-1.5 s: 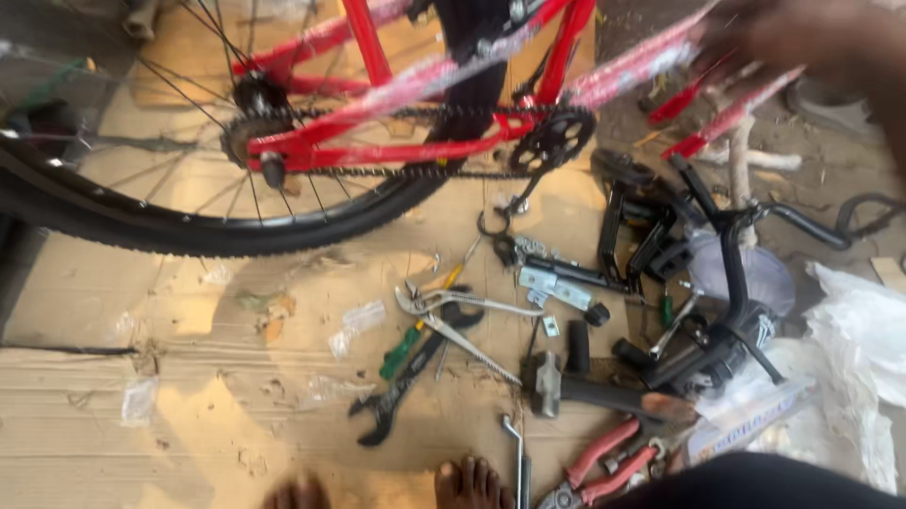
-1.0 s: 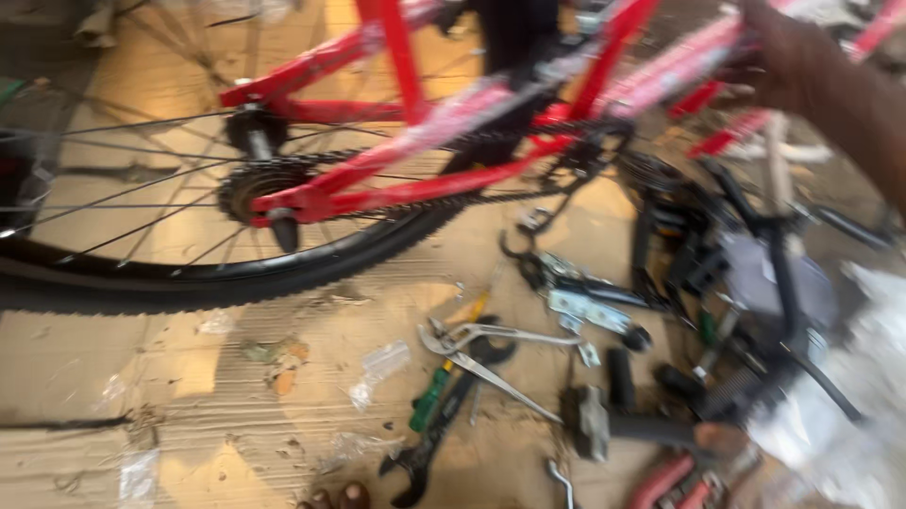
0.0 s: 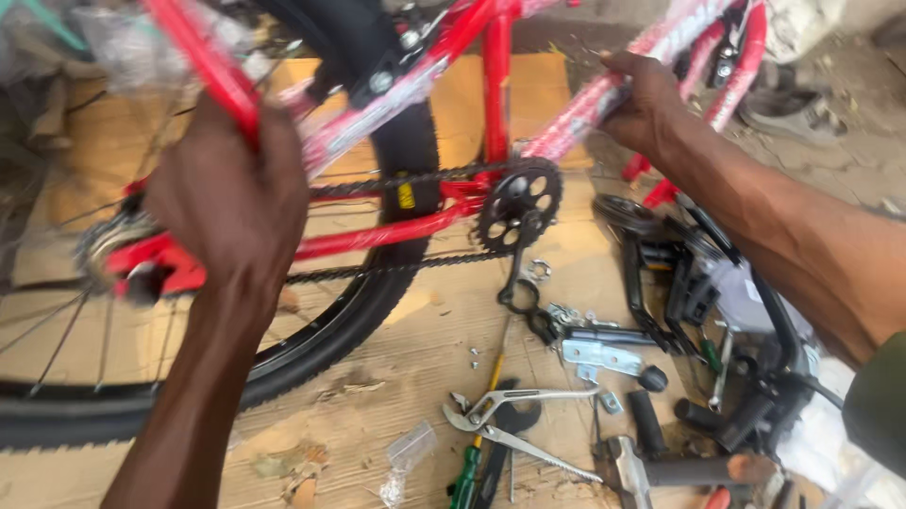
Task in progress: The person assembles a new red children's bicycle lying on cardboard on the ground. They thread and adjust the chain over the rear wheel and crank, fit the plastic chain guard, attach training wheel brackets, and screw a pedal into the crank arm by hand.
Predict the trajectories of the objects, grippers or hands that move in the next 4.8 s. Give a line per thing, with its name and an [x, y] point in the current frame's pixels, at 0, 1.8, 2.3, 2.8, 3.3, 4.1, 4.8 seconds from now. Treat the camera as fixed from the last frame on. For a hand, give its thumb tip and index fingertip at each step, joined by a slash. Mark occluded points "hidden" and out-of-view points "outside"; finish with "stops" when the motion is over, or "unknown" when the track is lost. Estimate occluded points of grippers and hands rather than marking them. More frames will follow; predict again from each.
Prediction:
red children's bicycle: [439, 163] [419, 140] stops
printed plastic chain guard: hidden hidden hidden hidden [312, 338] [395, 197] [406, 185]
left hand: [268, 124]/[261, 141] [13, 293]/outside unknown
right hand: [602, 46]/[597, 54] [532, 176]/[525, 164] [627, 271]/[604, 246] [519, 383]/[521, 302] [539, 332]/[559, 270] [575, 178]/[557, 188] [570, 222]/[560, 201]

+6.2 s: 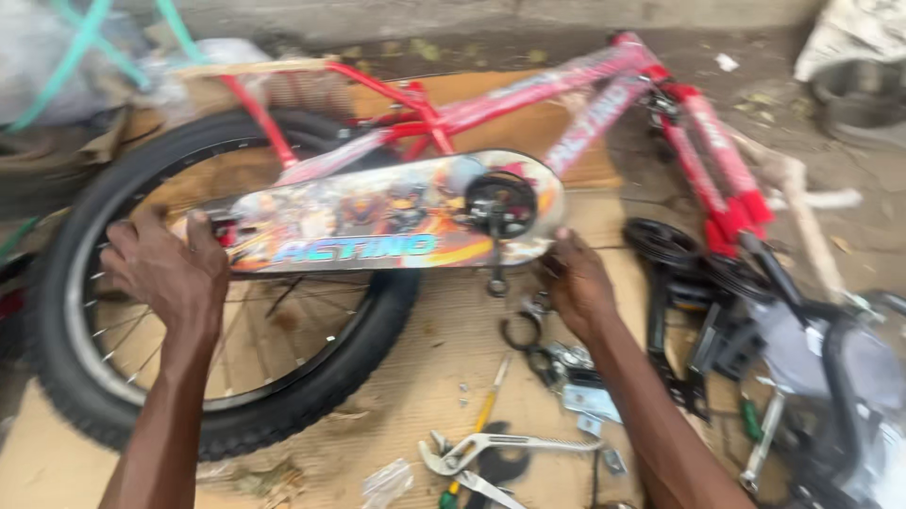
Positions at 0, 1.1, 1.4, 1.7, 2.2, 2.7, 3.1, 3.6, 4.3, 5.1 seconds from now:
printed plastic chain guard: [371, 219] [369, 221] [360, 220] [360, 218] [359, 223] [361, 226] [360, 228] [352, 230] [338, 229] [358, 240]
left hand: [208, 220]/[168, 215] [499, 166]/[455, 163] [504, 191]/[463, 169] [505, 182]/[464, 164] [508, 187]/[469, 164] [508, 189]/[476, 169] [506, 191]/[472, 164] [502, 197]/[485, 167] [499, 192]/[474, 166] [485, 320]/[468, 228]
right hand: [564, 231]/[553, 233] [515, 280]/[542, 233] [513, 279]/[542, 240] [515, 270]/[536, 247] [523, 287]/[543, 248] [500, 281]/[539, 253] [502, 270]/[533, 255] [527, 295]/[534, 278] [606, 364]/[606, 356] [573, 274]/[561, 265]

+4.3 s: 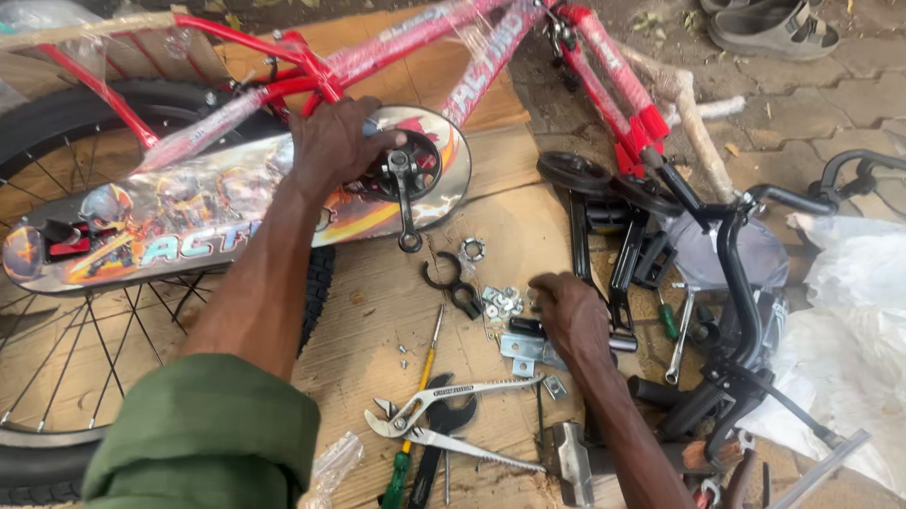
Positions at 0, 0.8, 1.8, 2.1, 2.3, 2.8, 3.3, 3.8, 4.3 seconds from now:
printed plastic chain guard: [238, 202] [255, 208] [255, 195] stops
small silver screw: hidden hidden hidden [491, 224] [460, 223] hidden hidden hidden [488, 209]
left hand: [405, 137]/[377, 113] [409, 268]/[377, 178] [392, 243]/[400, 197] [389, 244]/[396, 200] [386, 243]/[395, 200] [390, 247]/[395, 199] [394, 250]/[396, 198] [392, 243]/[401, 201] [385, 245]/[396, 203]
right hand: [536, 289]/[536, 283] [493, 210]/[482, 204] [480, 170]/[479, 172] [473, 219]/[469, 221] [450, 230]/[450, 220] [437, 224]/[443, 199] [438, 222]/[436, 206] [481, 171]/[470, 173] [483, 215]/[480, 203]

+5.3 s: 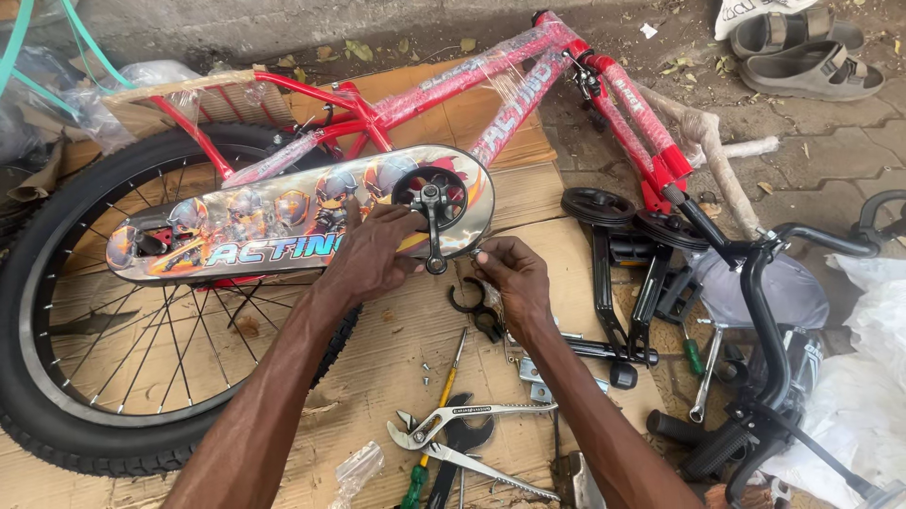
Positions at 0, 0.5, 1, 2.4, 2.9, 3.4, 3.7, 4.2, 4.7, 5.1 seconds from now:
left hand: [412, 270]/[423, 229] [412, 271]/[425, 231] [412, 269]/[426, 229] [413, 269]/[428, 224] [415, 267]/[425, 227] [415, 267]/[425, 228] [416, 265]/[427, 227] [422, 265]/[434, 218] [428, 271]/[430, 215] [429, 264]/[427, 221]
right hand: [480, 256]/[482, 250] [476, 254]/[480, 250] [482, 245]/[489, 244] [474, 252]/[473, 246] [475, 247]/[468, 253] [481, 246]/[473, 255] [476, 250]/[478, 253] [478, 249]/[477, 243] [480, 244]/[468, 258] [417, 505]/[408, 486]

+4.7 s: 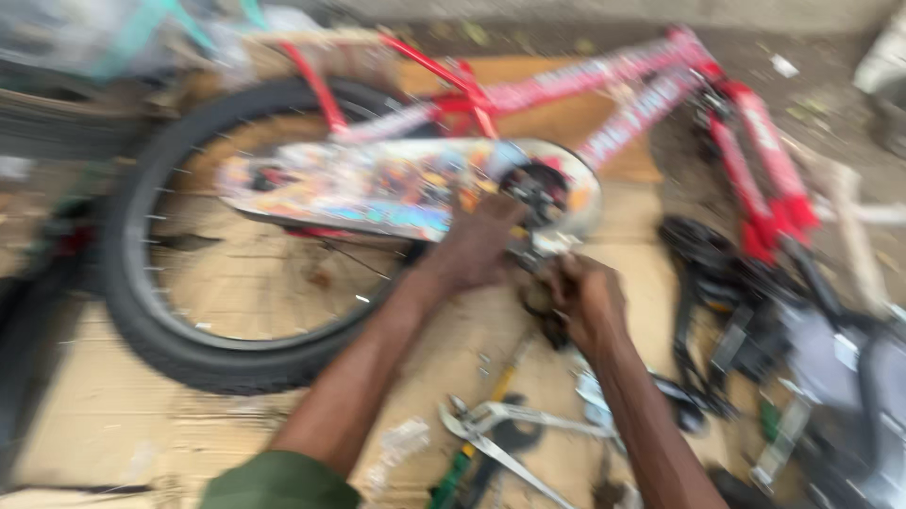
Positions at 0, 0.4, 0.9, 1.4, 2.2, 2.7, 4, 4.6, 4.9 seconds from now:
yellow screwdriver with green handle: [484, 421] [484, 421] [473, 462] [694, 470] [633, 362] [632, 357] [634, 360] [584, 468] [406, 484]
left hand: [508, 270]/[525, 214] [513, 263]/[521, 220] [558, 284]/[551, 215] [551, 287]/[563, 197] [554, 260]/[562, 195] [552, 261]/[564, 196] [558, 272]/[563, 201] [546, 229]/[548, 200] [416, 202]/[396, 172]
right hand: [568, 254]/[551, 265] [452, 498]/[445, 476] outside/[520, 483] outside/[674, 489] [657, 439]/[665, 392] [659, 427]/[666, 392] [641, 409]/[647, 386] [585, 467]/[578, 465] [505, 422]/[507, 405]

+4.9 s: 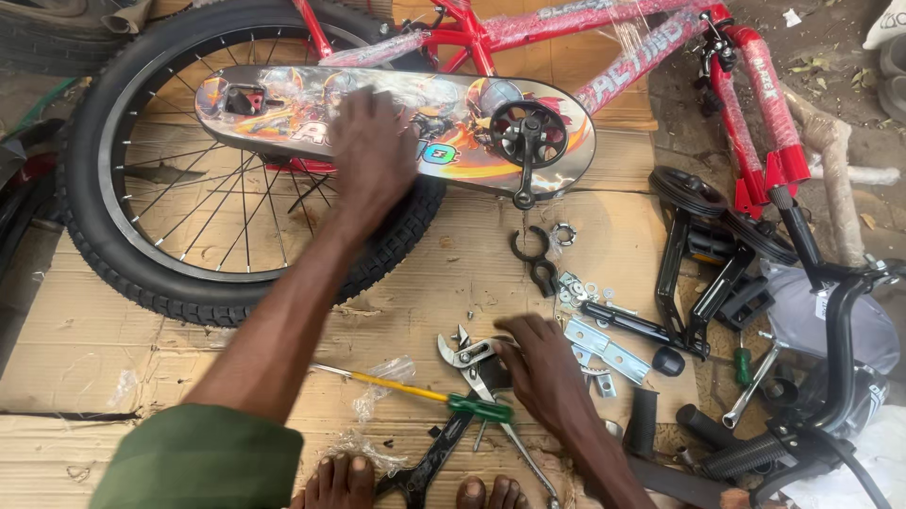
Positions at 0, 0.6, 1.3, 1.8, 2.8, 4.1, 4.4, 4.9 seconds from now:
printed plastic chain guard: [396, 124] [391, 121] [381, 114] stops
silver slip-joint pliers: [484, 368] [479, 409] [485, 402] stops
left hand: [411, 132]/[391, 99] [402, 132]/[367, 93] stops
right hand: [494, 353]/[496, 340] [449, 343]/[454, 327] [481, 344]/[476, 335] [615, 290]/[610, 278] [604, 280]/[608, 272] [606, 294]/[613, 296] [605, 285]/[615, 284] [607, 269]/[596, 266]

